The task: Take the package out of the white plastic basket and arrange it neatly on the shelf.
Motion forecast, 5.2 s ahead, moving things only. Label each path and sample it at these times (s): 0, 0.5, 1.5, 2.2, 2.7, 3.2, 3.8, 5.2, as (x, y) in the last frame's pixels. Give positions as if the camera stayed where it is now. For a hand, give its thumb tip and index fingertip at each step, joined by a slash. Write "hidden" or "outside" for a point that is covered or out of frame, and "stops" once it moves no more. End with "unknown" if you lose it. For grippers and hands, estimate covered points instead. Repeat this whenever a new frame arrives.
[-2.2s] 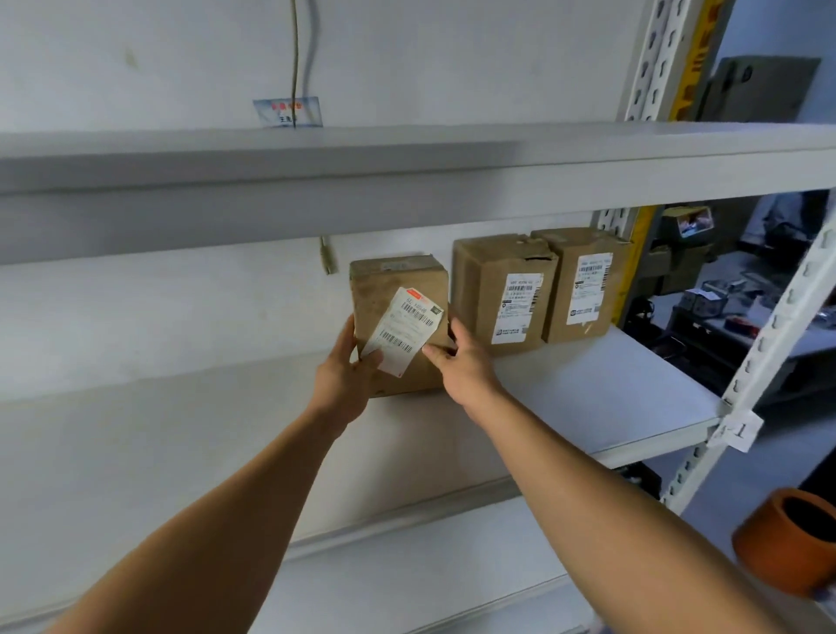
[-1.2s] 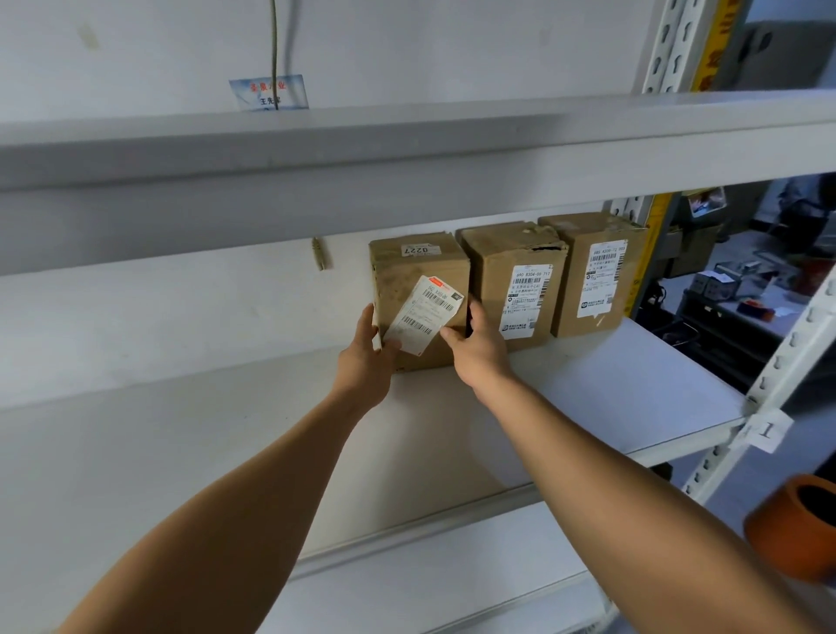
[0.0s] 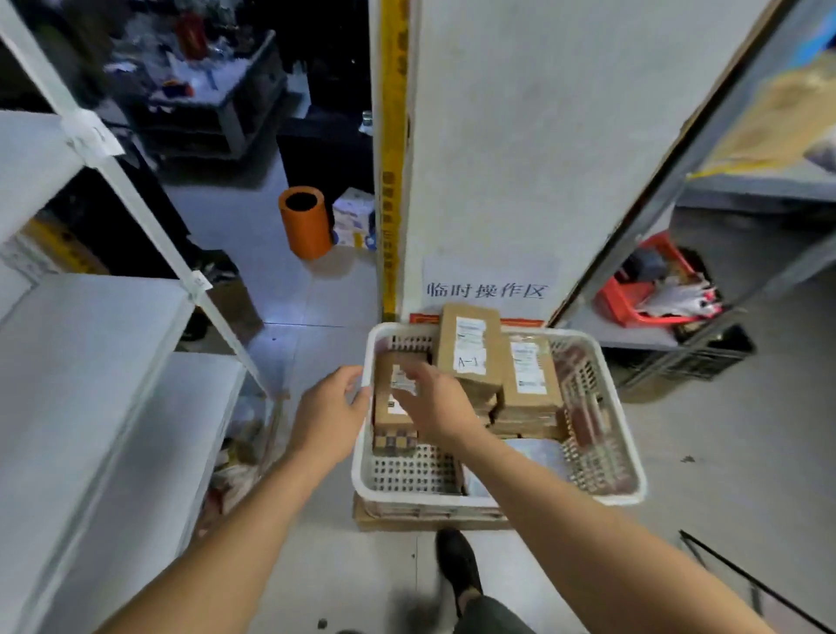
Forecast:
cardboard box marked A-1: (470, 348) (482, 331) (422, 303) outside hidden hidden hidden hidden
left hand: (366, 390)/(362, 372) (471, 347)/(458, 332) (400, 339)/(379, 318) outside unknown
right hand: (394, 392)/(398, 373) (490, 358)/(499, 347) (442, 327)/(438, 296) outside unknown

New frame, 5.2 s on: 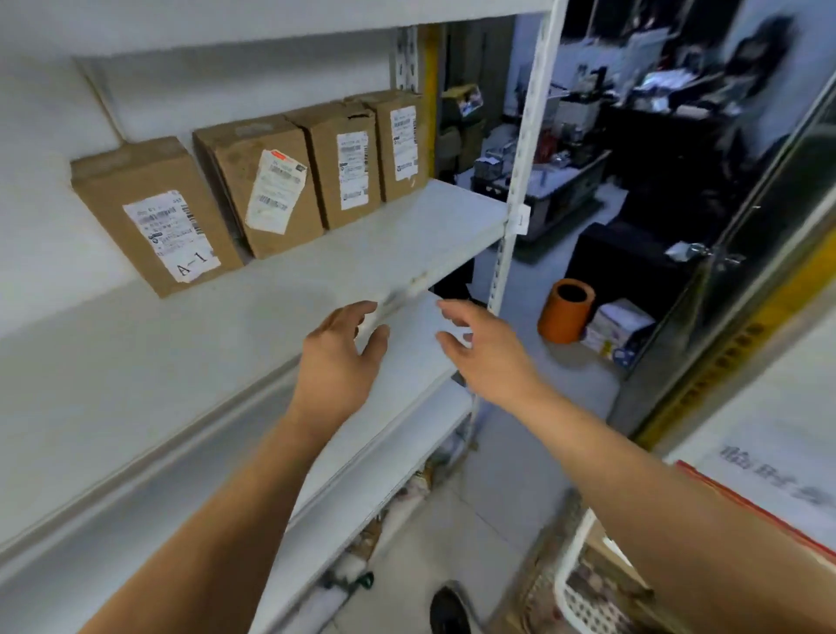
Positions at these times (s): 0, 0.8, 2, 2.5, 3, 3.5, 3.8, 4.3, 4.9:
cardboard box with shiny tape and white label: outside outside outside (764, 511) (506, 362) (213, 308) (119, 330) (81, 308) (120, 266)
left hand: (383, 331)/(373, 309) (804, 601)/(777, 562) outside (799, 548)/(782, 492) (543, 439)/(525, 369) (132, 435)/(49, 352) (9, 457)/outside outside (15, 328)/outside
right hand: (440, 334)/(440, 303) outside outside outside (612, 409)/(608, 356) (254, 372)/(237, 296) (146, 394)/(119, 323) (99, 351)/(84, 302) (103, 298)/(117, 256)

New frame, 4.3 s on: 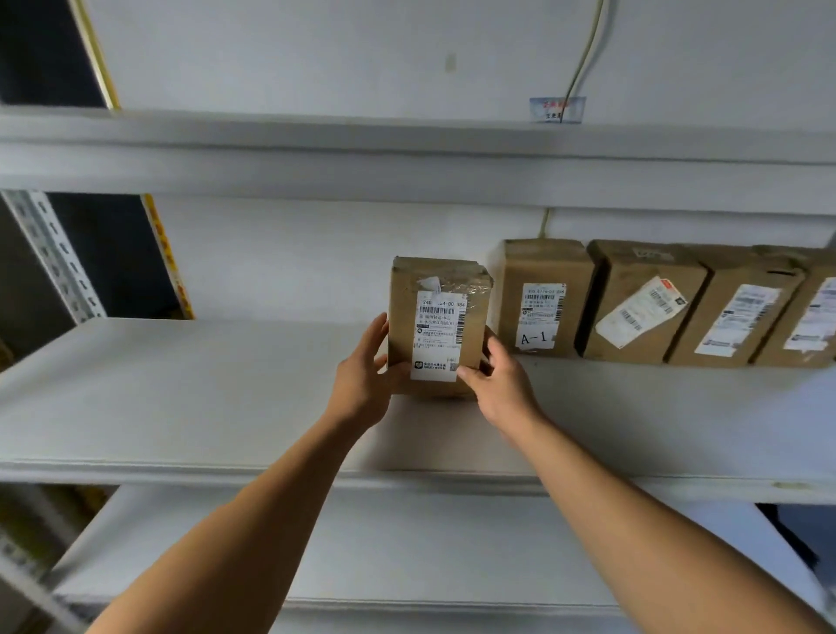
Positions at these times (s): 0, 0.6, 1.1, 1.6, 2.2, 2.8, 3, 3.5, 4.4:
cardboard box with shiny tape and white label: (439, 327) (450, 294) (457, 292) (452, 287) stops
left hand: (405, 368)/(393, 310) (423, 331)/(415, 278) (431, 329)/(420, 279) (445, 356)/(436, 346) outside outside outside outside outside
right hand: (461, 375)/(470, 337) (471, 335)/(493, 310) (483, 333)/(496, 308) (509, 362)/(515, 346) outside unknown

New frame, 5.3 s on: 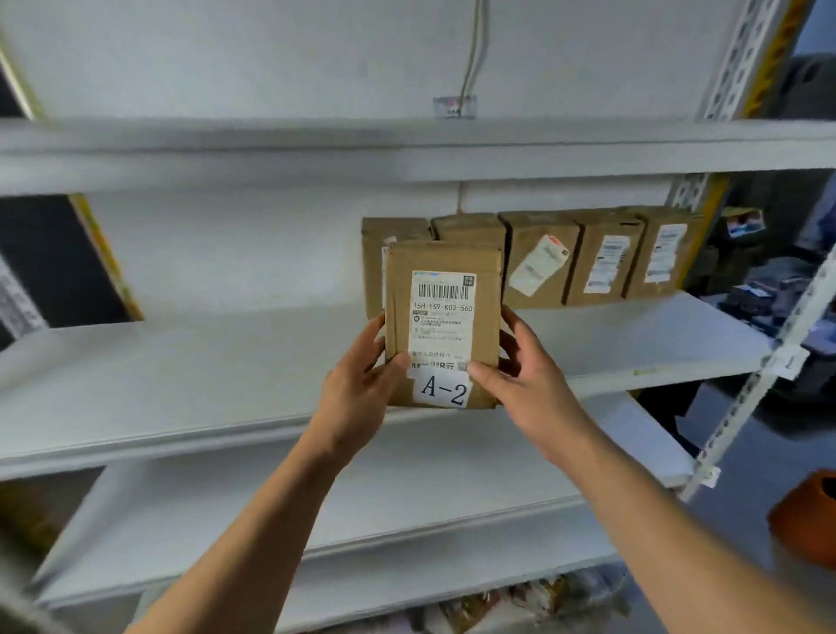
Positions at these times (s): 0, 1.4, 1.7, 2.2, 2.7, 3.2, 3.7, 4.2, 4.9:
cardboard box marked A-2 with cream label: (443, 324) (315, 276) stops
left hand: (400, 360)/(396, 315) (294, 307)/(284, 264) (296, 308)/(284, 264) (297, 312)/(290, 308) (514, 372)/(516, 361) outside outside outside outside
right hand: (473, 364)/(492, 306) (339, 308)/(359, 278) (345, 306)/(364, 281) (355, 317)/(370, 296) (562, 391)/(567, 374) outside outside outside outside

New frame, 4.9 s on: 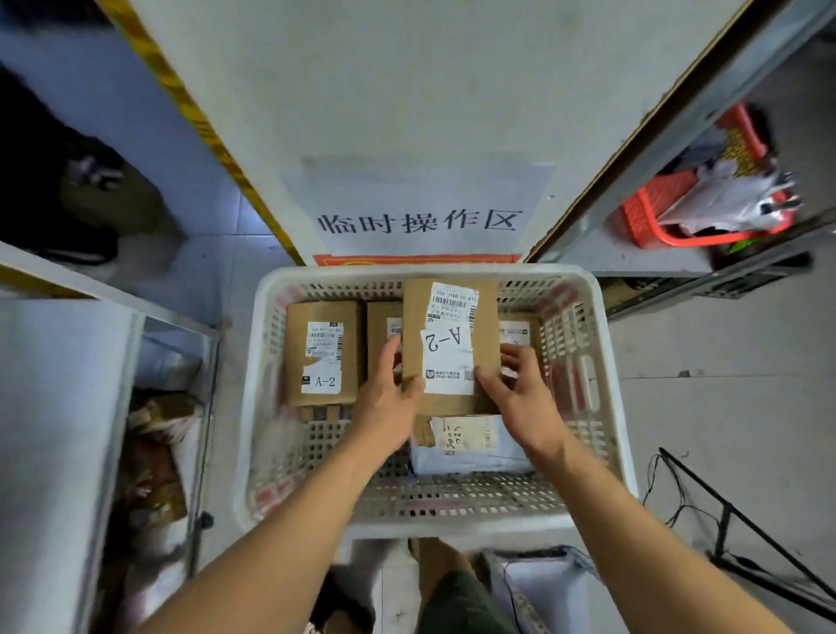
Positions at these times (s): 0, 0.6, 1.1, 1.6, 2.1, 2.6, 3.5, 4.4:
right hand: (480, 369)/(497, 352) outside unknown

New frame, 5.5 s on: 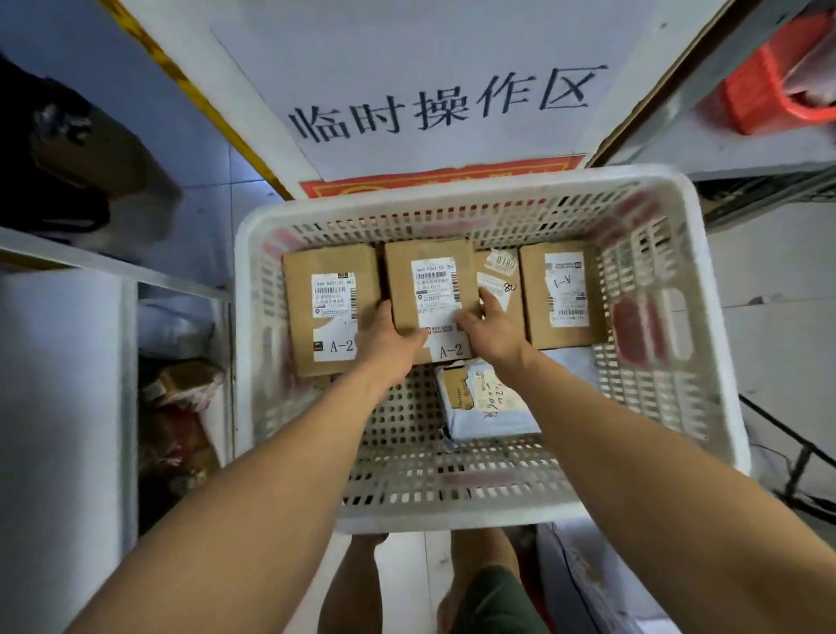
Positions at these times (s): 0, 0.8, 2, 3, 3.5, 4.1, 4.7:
cardboard box marked A-2 with torn top edge: (434, 299) outside hidden hidden hidden hidden hidden
left hand: (428, 323)/(394, 296) outside unknown
right hand: (456, 309)/(474, 292) outside unknown

